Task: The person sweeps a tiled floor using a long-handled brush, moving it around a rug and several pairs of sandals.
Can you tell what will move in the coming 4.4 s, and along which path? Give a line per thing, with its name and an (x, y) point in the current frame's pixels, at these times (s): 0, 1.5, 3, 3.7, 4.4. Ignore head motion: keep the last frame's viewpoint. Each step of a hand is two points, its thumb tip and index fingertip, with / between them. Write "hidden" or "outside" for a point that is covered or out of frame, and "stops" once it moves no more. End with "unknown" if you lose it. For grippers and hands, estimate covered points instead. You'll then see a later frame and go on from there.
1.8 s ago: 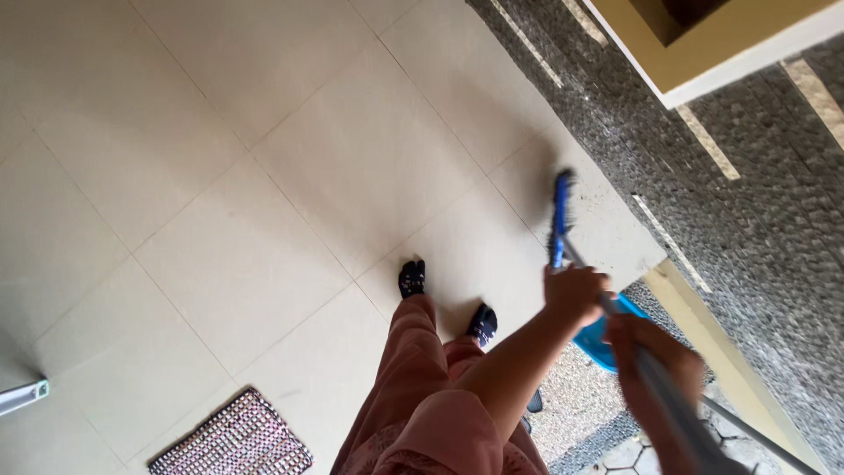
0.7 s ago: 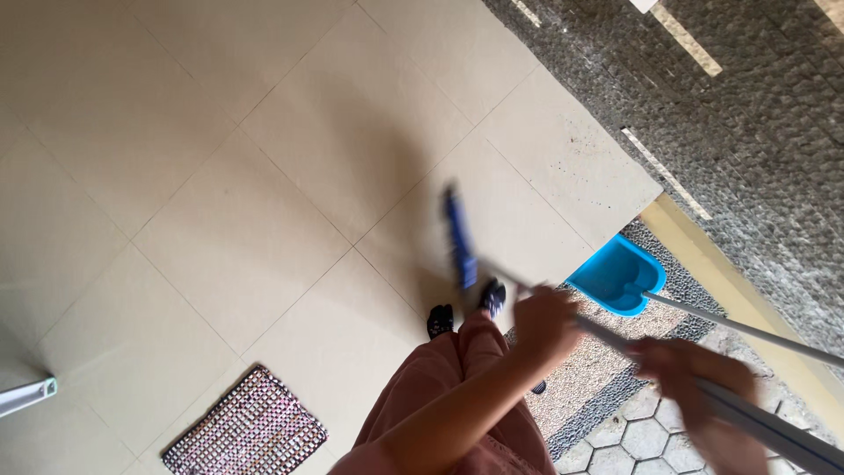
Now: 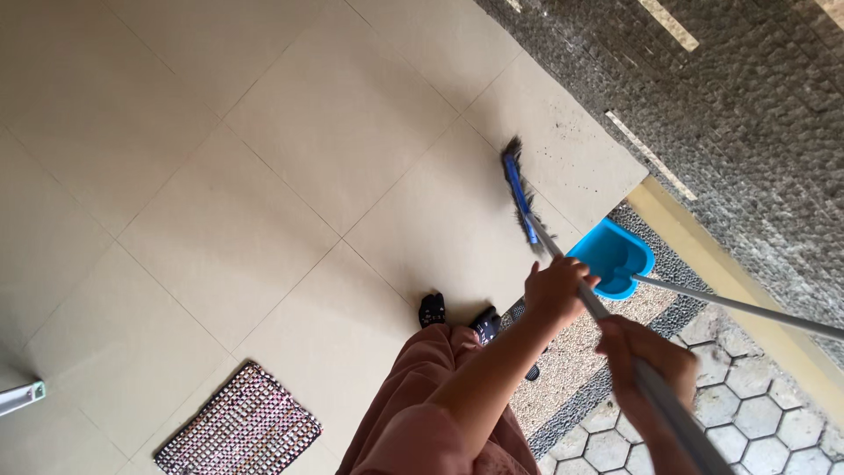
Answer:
blue broom with long grey handle: (583, 290) (530, 277) (579, 383) (551, 337) (596, 343)
left hand: (598, 279)/(584, 285) (518, 245)/(516, 231) (544, 345)/(554, 339) (542, 306)/(528, 305) (576, 319)/(583, 315)
right hand: (609, 328)/(604, 318) (561, 332)/(563, 322) (625, 454)/(599, 441) (583, 384)/(563, 388) (659, 413)/(629, 406)

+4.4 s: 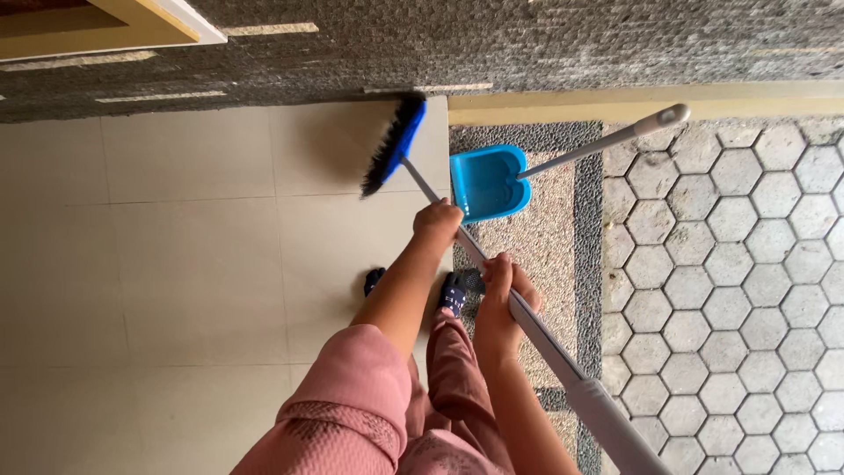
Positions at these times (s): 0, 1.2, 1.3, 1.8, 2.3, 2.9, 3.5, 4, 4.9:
blue broom with long grey handle: (471, 247) (564, 253) (573, 250) (535, 251) (448, 232) (323, 367) outside outside outside
left hand: (474, 240)/(475, 232) (568, 247)/(554, 256) (563, 246)/(553, 253) (540, 252)/(534, 255) (455, 239)/(453, 243) (352, 352)/(346, 351) outside outside outside
right hand: (507, 256)/(487, 272) (588, 245)/(574, 261) (612, 245)/(592, 259) (542, 244)/(537, 256) (447, 198)/(452, 228) (268, 385)/(289, 393) outside outside outside

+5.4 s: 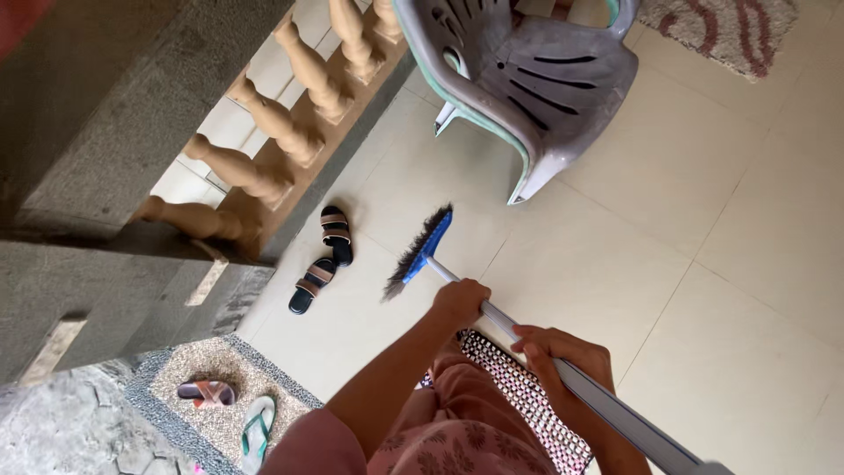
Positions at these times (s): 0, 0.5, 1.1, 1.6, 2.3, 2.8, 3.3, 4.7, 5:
blue broom with long grey handle: (496, 317) (403, 196) (479, 225) (395, 195) (406, 168) (464, 262) (396, 228) (398, 249) (372, 257)
left hand: (478, 306)/(483, 300) (399, 205)/(401, 194) (492, 244)/(489, 246) (400, 211)/(407, 204) (416, 169)/(415, 173) (471, 277)/(470, 275) (408, 248)/(412, 238) (415, 244)/(411, 243) (394, 263)/(392, 263)
right hand: (530, 341)/(522, 352) (404, 191)/(399, 191) (472, 203)/(469, 213) (380, 185)/(377, 188) (397, 146)/(393, 150) (452, 255)/(449, 258) (381, 226)/(380, 226) (387, 249)/(382, 252) (343, 252)/(343, 259)

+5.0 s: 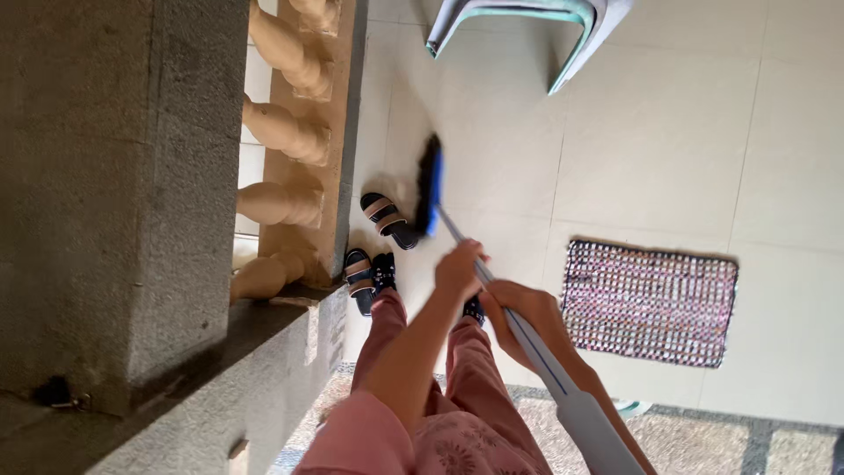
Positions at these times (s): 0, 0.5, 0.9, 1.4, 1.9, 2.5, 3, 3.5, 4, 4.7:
blue broom with long grey handle: (483, 272) (461, 267) (464, 271) (417, 248) (503, 303) (585, 354) (540, 368) (410, 374) (529, 376) (472, 390)
left hand: (487, 258)/(482, 258) (456, 251)/(449, 249) (467, 254)/(460, 255) (421, 232)/(417, 232) (496, 290)/(491, 284) (580, 330)/(567, 332) (545, 344)/(533, 348) (414, 361)/(404, 360) (525, 351)/(513, 351) (488, 354)/(477, 353)
right hand: (485, 298)/(485, 303) (477, 285)/(480, 309) (472, 295)/(466, 300) (415, 272)/(413, 272) (523, 326)/(510, 325) (611, 391)/(598, 396) (552, 400)/(546, 405) (450, 391)/(448, 400) (550, 416)/(541, 413) (478, 422)/(475, 420)

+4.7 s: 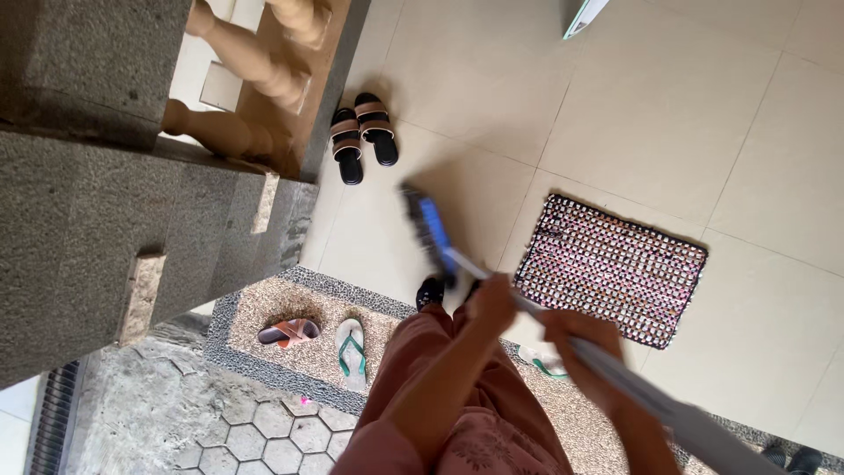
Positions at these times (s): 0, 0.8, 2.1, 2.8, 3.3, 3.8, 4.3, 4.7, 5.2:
blue broom with long grey handle: (525, 305) (573, 289) (550, 320) (551, 335) (680, 263) (675, 284) (527, 253) (774, 356) (660, 339)
left hand: (537, 284)/(524, 282) (564, 277)/(560, 275) (537, 297)/(533, 294) (547, 325)/(535, 320) (641, 245)/(635, 243) (650, 281)/(656, 275) (504, 246)/(499, 236) (728, 343)/(728, 339) (614, 313)/(606, 311)
right hand: (547, 315)/(541, 317) (604, 319)/(591, 316) (587, 339)/(583, 341) (589, 334)/(585, 340) (771, 278)/(747, 282) (726, 290)/(712, 293) (584, 268)/(573, 272) outside/(840, 369) (745, 356)/(730, 354)

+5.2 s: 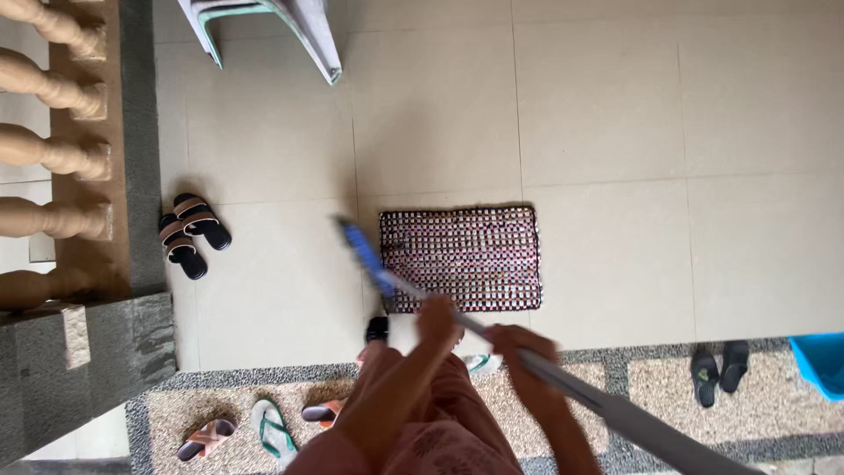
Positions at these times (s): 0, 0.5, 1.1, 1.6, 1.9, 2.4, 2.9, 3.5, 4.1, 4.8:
blue broom with long grey handle: (471, 326) (542, 311) (613, 363) (485, 287) (513, 278) (467, 280) (411, 290) (345, 287) (323, 285) (287, 244)
pink, black and white woven rug: (460, 259) (460, 259) (460, 259) (460, 259) (460, 259) (460, 259) (371, 292) (291, 288) (283, 291) (268, 295)
left hand: (457, 305)/(451, 305) (531, 298)/(525, 301) (613, 361)/(604, 360) (466, 279)/(464, 273) (510, 267)/(501, 266) (456, 269)/(454, 265) (422, 272)/(415, 269) (351, 271)/(350, 264) (342, 274)/(341, 273) (303, 243)/(300, 234)
right hand: (496, 332)/(487, 334) (571, 326)/(562, 319) (629, 376)/(620, 380) (522, 294)/(510, 310) (534, 293)/(531, 303) (485, 292)/(479, 303) (400, 313)/(400, 319) (327, 301)/(325, 307) (285, 304)/(289, 308) (277, 222)/(271, 232)

